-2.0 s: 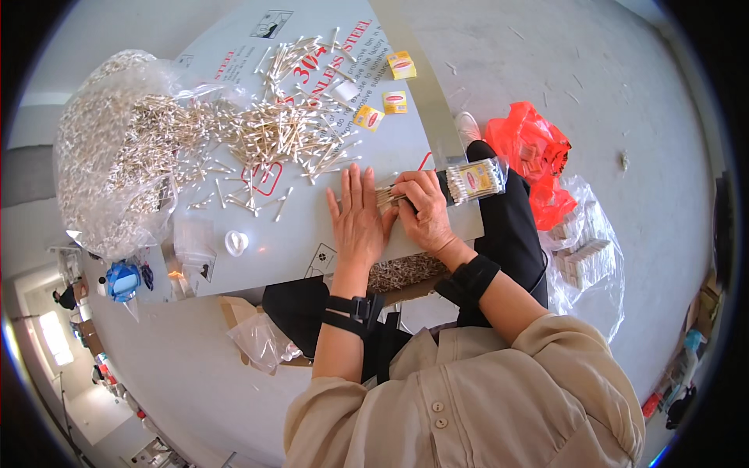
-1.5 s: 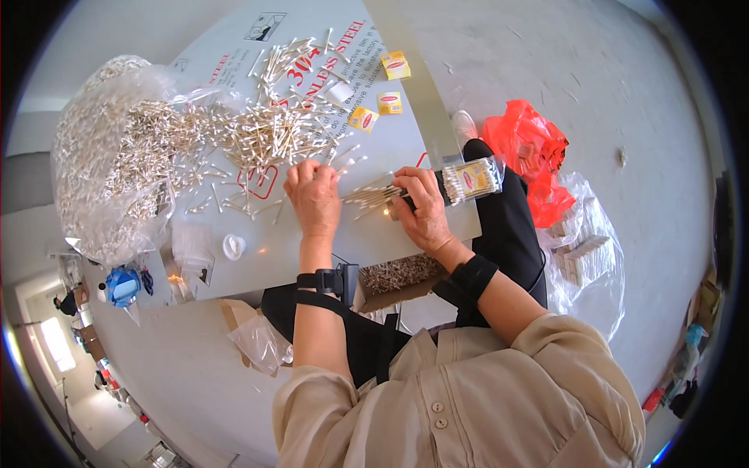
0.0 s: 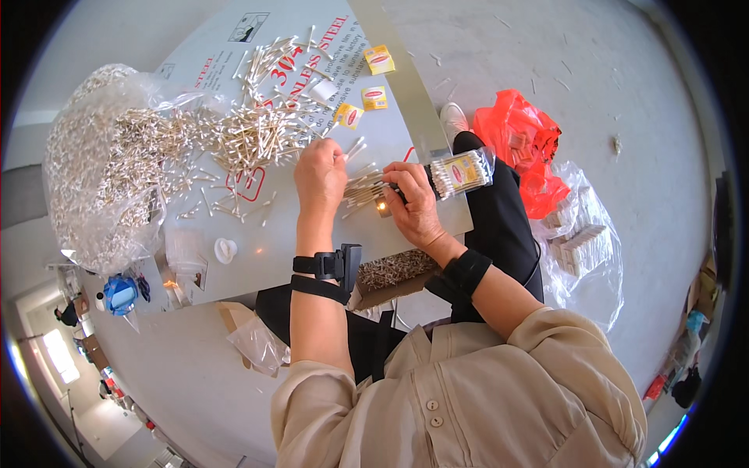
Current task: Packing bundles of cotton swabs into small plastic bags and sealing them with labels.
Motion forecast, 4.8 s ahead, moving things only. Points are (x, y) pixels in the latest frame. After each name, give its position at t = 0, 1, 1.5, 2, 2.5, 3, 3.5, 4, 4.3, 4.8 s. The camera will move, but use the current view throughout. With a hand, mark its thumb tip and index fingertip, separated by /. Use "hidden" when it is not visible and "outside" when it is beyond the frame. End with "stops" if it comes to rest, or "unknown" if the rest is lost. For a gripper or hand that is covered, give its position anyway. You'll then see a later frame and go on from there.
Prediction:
left hand: (345, 159)/(339, 160) (348, 202)/(339, 186) (341, 193)/(337, 194) (336, 158)/(333, 159) (331, 192)/(330, 190) (368, 251)/(366, 242) (345, 202)/(328, 187) (358, 197)/(356, 195) (370, 244)/(367, 238) (366, 220)/(348, 208)
right hand: (390, 190)/(388, 179) (394, 188)/(390, 175) (387, 200)/(388, 194) (385, 198)/(387, 200) (385, 199)/(387, 200) (391, 195)/(391, 194) (404, 173)/(399, 156) (401, 185)/(399, 166) (408, 179)/(402, 164) (406, 180)/(400, 165)

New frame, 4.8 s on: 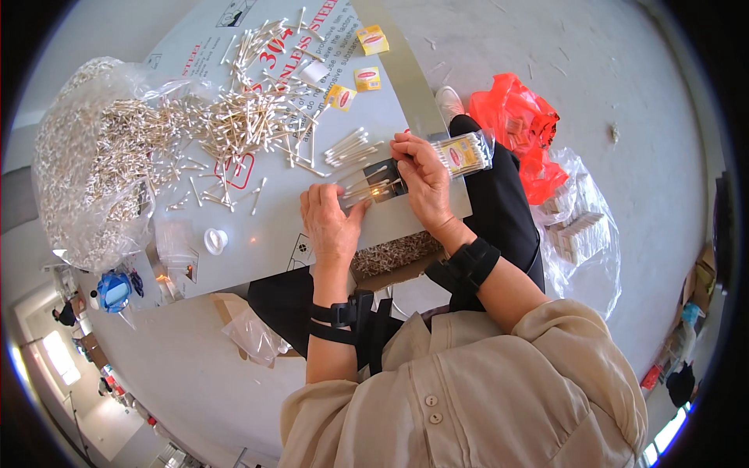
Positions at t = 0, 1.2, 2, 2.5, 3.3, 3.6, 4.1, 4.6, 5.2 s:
bundle of cotton swabs: (362, 188) (366, 182) (371, 176) (373, 176) (373, 181) (385, 178) (383, 176) (376, 178) (377, 179)
left hand: (361, 206)/(342, 194) (329, 174)/(321, 152) (371, 188)/(334, 153) (364, 199)/(341, 165) (342, 169)/(323, 146) (386, 206)/(370, 166) (390, 191)/(360, 157) (344, 159)/(338, 134) (376, 208)/(349, 172)
right hand: (402, 164)/(395, 148) (403, 156)/(392, 142) (398, 173)/(398, 143) (405, 199)/(405, 189) (393, 151)/(381, 137) (411, 142)/(393, 132) (413, 149)/(396, 139) (394, 151)/(386, 132) (396, 152)/(385, 139)

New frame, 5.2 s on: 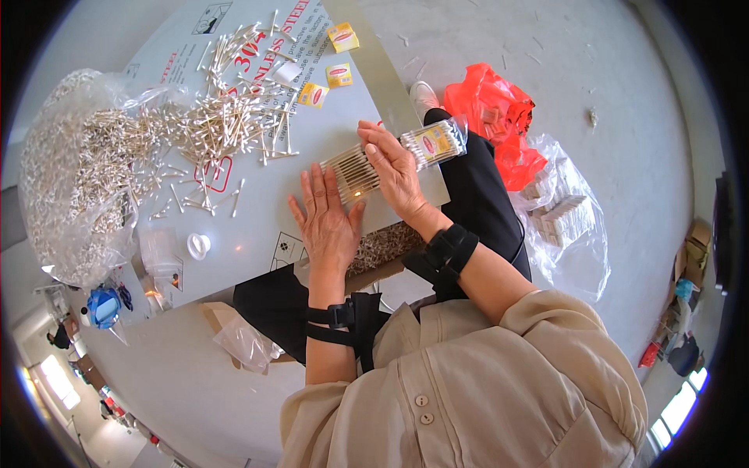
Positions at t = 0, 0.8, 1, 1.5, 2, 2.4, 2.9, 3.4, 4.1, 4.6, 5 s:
single cotton swab: hidden hidden hidden hidden hidden hidden hidden hidden hidden (350, 152) (332, 132)
left hand: (354, 203)/(326, 169) (312, 168)/(291, 144) (367, 188)/(330, 145) (375, 193)/(338, 152) stops
right hand: (369, 145)/(358, 133) (379, 144)/(369, 128) (393, 146)/(383, 132) (390, 178)/(384, 170) (386, 179)/(381, 174) (385, 177)/(382, 168) (382, 171)/(376, 158) (380, 167)/(374, 155) (375, 162)/(374, 157) (361, 130)/(361, 134) (355, 124)/(353, 114)

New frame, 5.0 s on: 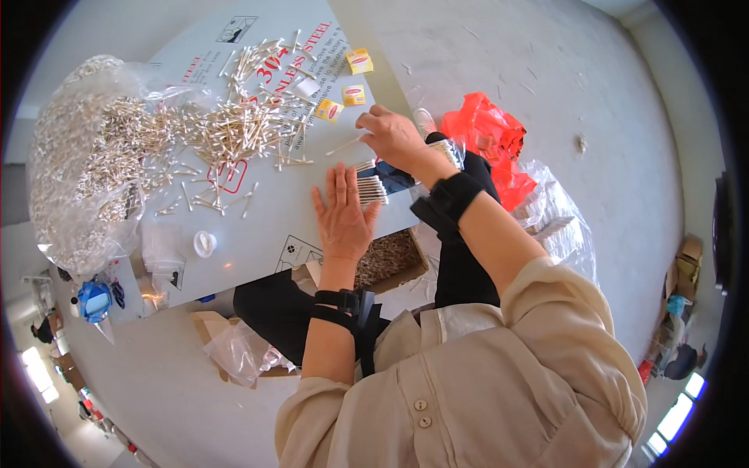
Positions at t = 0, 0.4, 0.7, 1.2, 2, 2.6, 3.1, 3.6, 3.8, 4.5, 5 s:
small clear swab bag with yellow label: (446, 152) (446, 152) (446, 152) (446, 156) (443, 161) (447, 157) (426, 165) (427, 166) (437, 161) (453, 154) (463, 154)
bundle of cotton swabs: (367, 191) (368, 185) (367, 183) (382, 176) (392, 173) (392, 173) (396, 172) (400, 171) (394, 171) hidden hidden
left hand: (375, 201)/(348, 168) (377, 199)/(349, 167) (378, 201)/(351, 168) (403, 202)/(378, 164) stops
right hand: (364, 141)/(363, 132) (380, 203)/(365, 167) (384, 197)/(369, 172) (405, 193)/(392, 166) (409, 191)/(413, 183) (407, 186)/(399, 163) (423, 169)/(417, 141) (419, 172)/(412, 145) (435, 154)/(440, 127) (431, 146)/(423, 137) (429, 157)/(433, 142)

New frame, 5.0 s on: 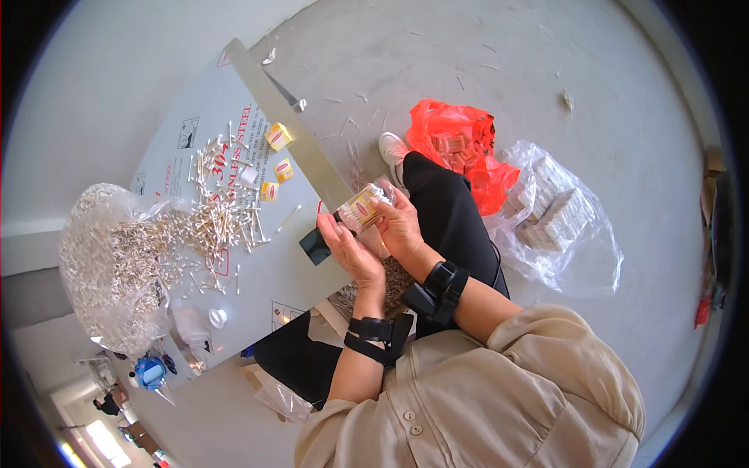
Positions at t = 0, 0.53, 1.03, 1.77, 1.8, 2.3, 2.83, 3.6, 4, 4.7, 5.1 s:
small clear swab bag with yellow label: (364, 207) (371, 201) (374, 197) (377, 196) (377, 196) (378, 191) (376, 195) (385, 191) (381, 193) stops
left hand: (341, 226)/(322, 209) (345, 218)/(326, 204) (343, 218)/(320, 204) (324, 216)/(333, 211) (325, 216)/(334, 211) (385, 218)/(353, 189) (386, 221)/(350, 192) (407, 215)/(374, 175) (386, 216)/(363, 181) (338, 210)/(327, 194) (385, 221)/(349, 192)
right hand: (373, 199)/(378, 179) (364, 199)/(365, 187) (366, 194)/(364, 183) (367, 191)/(366, 179) (366, 191)/(366, 179) (379, 177)/(375, 171) (378, 179)/(375, 172) (422, 169)/(372, 171) (419, 163)/(377, 163) (389, 166)/(368, 167) (421, 164)/(375, 171)

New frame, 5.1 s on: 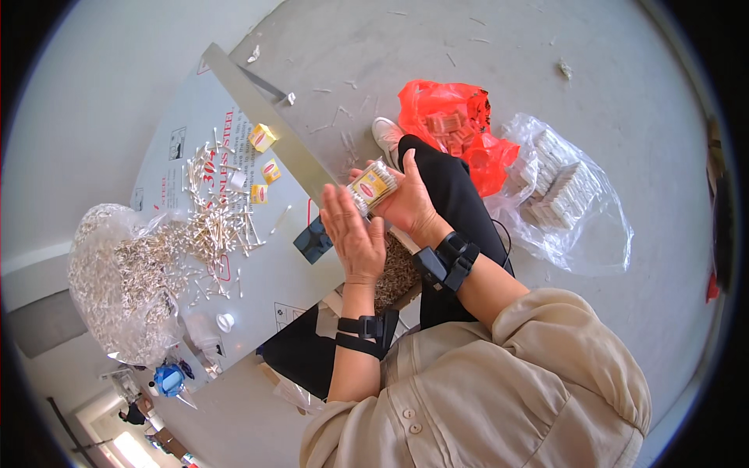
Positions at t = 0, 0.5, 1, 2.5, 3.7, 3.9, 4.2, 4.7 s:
small clear swab bag with yellow label: (371, 187) (372, 187) (367, 188) (329, 260) (325, 254) (327, 255) (325, 257) (322, 261)
left hand: (375, 214)/(336, 186) (378, 215)/(344, 186) (327, 212)/(318, 193) (337, 260)/(328, 256) (321, 252)/(314, 261) (322, 260)/(317, 263) (313, 257)/(308, 264) (323, 258)/(323, 256)
right hand: (410, 149)/(363, 161) (410, 146)/(365, 154) (377, 165)/(368, 158) (339, 257)/(333, 250) (330, 251)/(334, 246) (333, 251)/(335, 246) (334, 250)/(335, 245) (332, 259)/(330, 252)

